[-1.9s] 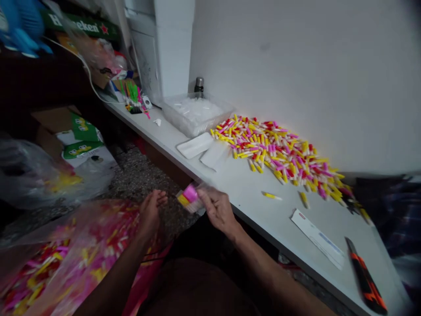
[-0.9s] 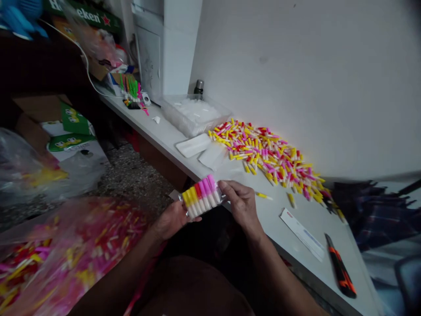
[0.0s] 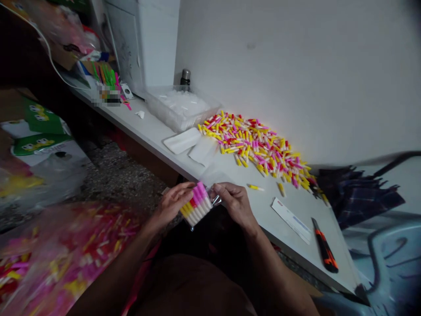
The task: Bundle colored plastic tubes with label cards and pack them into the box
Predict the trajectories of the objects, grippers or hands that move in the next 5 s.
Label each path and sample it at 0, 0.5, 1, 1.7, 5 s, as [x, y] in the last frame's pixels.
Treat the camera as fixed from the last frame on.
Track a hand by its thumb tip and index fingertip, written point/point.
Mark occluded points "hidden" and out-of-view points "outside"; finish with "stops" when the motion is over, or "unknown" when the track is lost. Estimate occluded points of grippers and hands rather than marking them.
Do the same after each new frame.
wrapped pack of colored tubes: [196, 205] [206, 232] [221, 241] [263, 259] outside
left hand: [193, 194]/[195, 187] [209, 214]/[207, 217] [223, 225]/[218, 221] [272, 241]/[263, 240] unknown
right hand: [216, 185]/[211, 194] [222, 208]/[215, 217] [243, 231]/[231, 227] [279, 247]/[268, 242] outside

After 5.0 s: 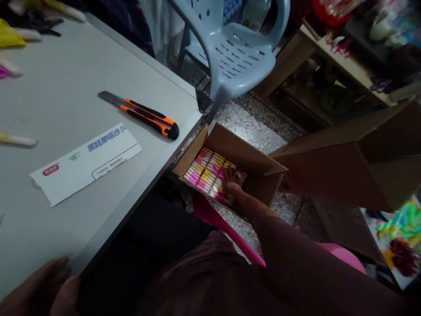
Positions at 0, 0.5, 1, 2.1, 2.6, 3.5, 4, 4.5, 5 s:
clear plastic sleeve: outside outside outside outside [27, 273] [74, 236] [75, 238] [72, 238] [72, 240]

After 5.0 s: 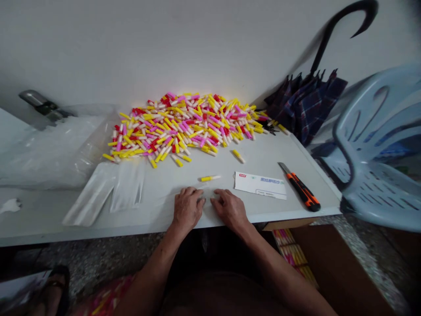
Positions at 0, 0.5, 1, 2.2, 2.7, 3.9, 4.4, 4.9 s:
white printed label card: [260, 185] [260, 185] [260, 185] [260, 185] [260, 185] [249, 196] [242, 199] [240, 200]
right hand: [214, 199]/[214, 193] [214, 200]/[215, 197] [213, 200]/[215, 197] [213, 201]/[215, 197] [237, 191]/[239, 182] [271, 191]/[275, 190] [260, 191]/[265, 191] [255, 191]/[259, 191]

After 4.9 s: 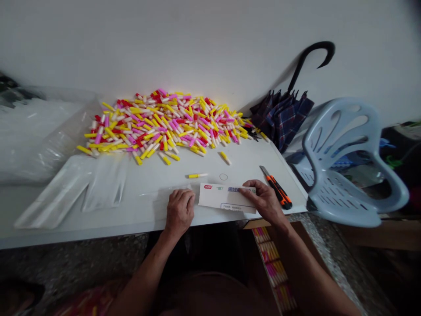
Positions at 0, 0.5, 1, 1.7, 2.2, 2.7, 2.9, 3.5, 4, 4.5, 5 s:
clear plastic sleeve: [179, 199] [179, 199] [172, 207] [171, 208] [169, 208] [170, 207] [169, 207] [169, 206] [171, 203] [169, 206] [170, 206]
white printed label card: [227, 197] [214, 197] [187, 202] [186, 203] [182, 202] [183, 201] [182, 201] [183, 200] [187, 198] [184, 200] [183, 200]
yellow and white tube: [197, 176] [197, 176] [197, 176] [206, 173] [190, 198] [188, 205] [187, 205] hidden hidden hidden hidden
yellow and white tube: [225, 158] [225, 158] [225, 158] [225, 158] [225, 158] [225, 158] [225, 158] [225, 158] [225, 158] [222, 161] [190, 194]
left hand: [193, 196]/[196, 197] [194, 198]/[197, 197] [189, 203]/[191, 204] [185, 201]/[189, 204] [185, 201]/[189, 202] stops
right hand: [240, 189]/[243, 189] [226, 185]/[228, 186] [198, 191]/[198, 188] [207, 177]/[208, 177] [196, 201]/[200, 205] [197, 203]/[192, 207] [198, 201]/[190, 194] [187, 210]/[183, 185] [216, 167]/[218, 160] [226, 164]/[227, 168] [198, 197]/[200, 201]

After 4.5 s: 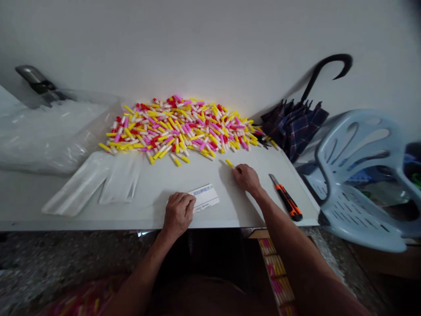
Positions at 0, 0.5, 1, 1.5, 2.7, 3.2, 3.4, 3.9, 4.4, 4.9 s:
yellow and white tube: [232, 166] [199, 196] [195, 204] hidden hidden hidden hidden hidden hidden hidden
yellow and white tube: [183, 158] [183, 158] [183, 158] [183, 158] [217, 186] [220, 183] [217, 182] [201, 194] [194, 202] hidden
right hand: [236, 170]/[237, 173] [207, 200]/[209, 204] [200, 209]/[195, 193] [201, 184]/[200, 179] [226, 185]/[225, 187] [220, 180]/[220, 174] [223, 188]/[225, 192] [208, 198]/[208, 200] [200, 206]/[196, 195] [208, 177]/[207, 174]

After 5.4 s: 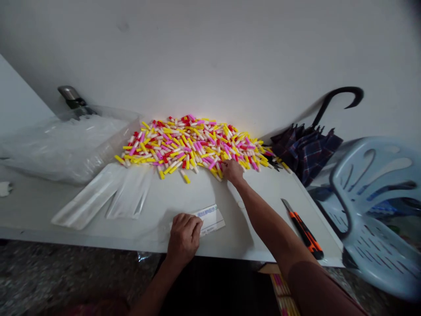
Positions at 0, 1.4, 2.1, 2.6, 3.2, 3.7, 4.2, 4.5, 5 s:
white printed label card: [201, 222] [200, 221] [197, 221] [197, 222] [198, 222] [194, 228] [198, 222] stops
red and white tube: hidden [234, 194] [203, 221] [203, 224] [204, 225] [198, 224] [200, 225] hidden hidden
left hand: [200, 222]/[202, 225] [200, 222]/[201, 225] [201, 222]/[202, 224] [200, 222]/[201, 224] [201, 222]/[201, 226] [167, 214]/[164, 204] [201, 222]/[200, 223] [200, 220]/[199, 226] [198, 219]/[196, 224]
right hand: [222, 163]/[222, 167] [234, 198]/[234, 203] [213, 226]/[211, 226] [211, 226]/[207, 227] [212, 227]/[208, 217] [210, 233]/[205, 212] [206, 235]/[203, 208] [204, 236]/[202, 211] [221, 184]/[222, 184]

